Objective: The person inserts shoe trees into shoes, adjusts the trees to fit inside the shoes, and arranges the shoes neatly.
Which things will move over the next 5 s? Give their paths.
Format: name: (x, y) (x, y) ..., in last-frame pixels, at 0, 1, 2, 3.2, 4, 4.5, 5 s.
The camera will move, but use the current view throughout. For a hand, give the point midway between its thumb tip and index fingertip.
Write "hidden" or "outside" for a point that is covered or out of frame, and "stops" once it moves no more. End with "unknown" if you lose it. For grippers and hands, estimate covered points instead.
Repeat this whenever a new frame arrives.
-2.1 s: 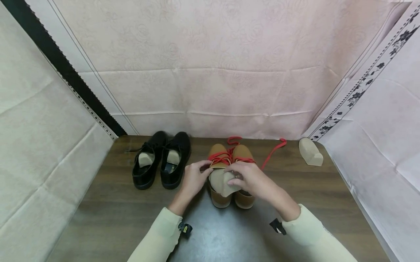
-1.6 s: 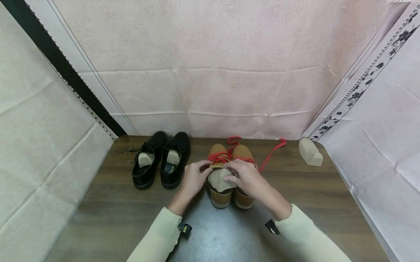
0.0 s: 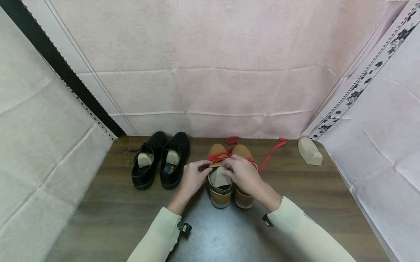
tan shoe with red laces: (220, 171) (219, 172) (220, 173) (220, 172) (219, 172) (216, 170) (207, 165)
beige shoe tree: (219, 178) (219, 177) (219, 176) (220, 175) (219, 175) (213, 172) (204, 168)
left hand: (211, 165) (210, 164) (210, 165) (214, 168) (216, 176) (206, 174) (196, 170)
right hand: (220, 170) (219, 170) (217, 166) (231, 166) (255, 162) (261, 162) (265, 160)

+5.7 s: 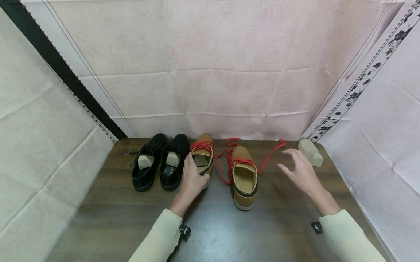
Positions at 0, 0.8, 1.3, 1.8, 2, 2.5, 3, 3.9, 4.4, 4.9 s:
left hand: (196, 162) (214, 160) (229, 164) (234, 164) stops
right hand: (280, 159) (286, 161) (291, 160) (302, 154) (306, 152) (313, 153) stops

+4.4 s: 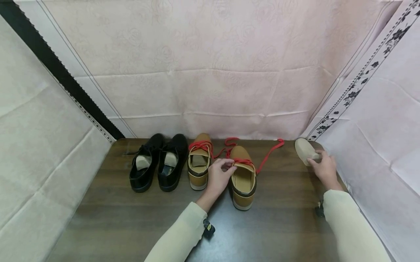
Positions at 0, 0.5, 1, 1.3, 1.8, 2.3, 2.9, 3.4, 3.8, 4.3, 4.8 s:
beige shoe tree: (305, 151) (306, 151) (301, 154) (297, 155) (291, 157) (284, 164) (279, 171) (274, 175) (268, 180) (260, 184) (252, 184)
right hand: (312, 155) (312, 155) (308, 158) (304, 159) (299, 162) (294, 168) (292, 173) (288, 177) (283, 180) (274, 184) (261, 182)

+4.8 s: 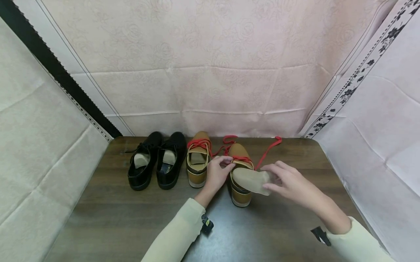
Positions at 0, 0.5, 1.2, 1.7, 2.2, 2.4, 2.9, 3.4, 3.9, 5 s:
beige shoe tree: (251, 180) (246, 178) (242, 176) stops
right hand: (260, 179) (253, 174) (246, 170) (243, 169) (240, 171) (241, 171) (240, 169) (241, 168) (241, 170) (241, 164)

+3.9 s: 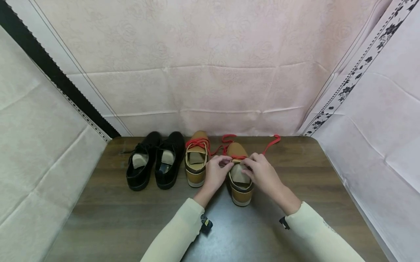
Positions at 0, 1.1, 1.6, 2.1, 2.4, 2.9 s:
tan shoe with red laces: (240, 173) (241, 173) (240, 173) (241, 172) (240, 171) (233, 161)
beige shoe tree: (240, 173) (239, 173) (240, 173) (241, 172) (242, 171) (235, 162)
left hand: (231, 161) (232, 161) (233, 162) (241, 172) (239, 171) (231, 162)
right hand: (240, 169) (240, 164) (244, 162) (257, 160) (260, 162) (265, 164)

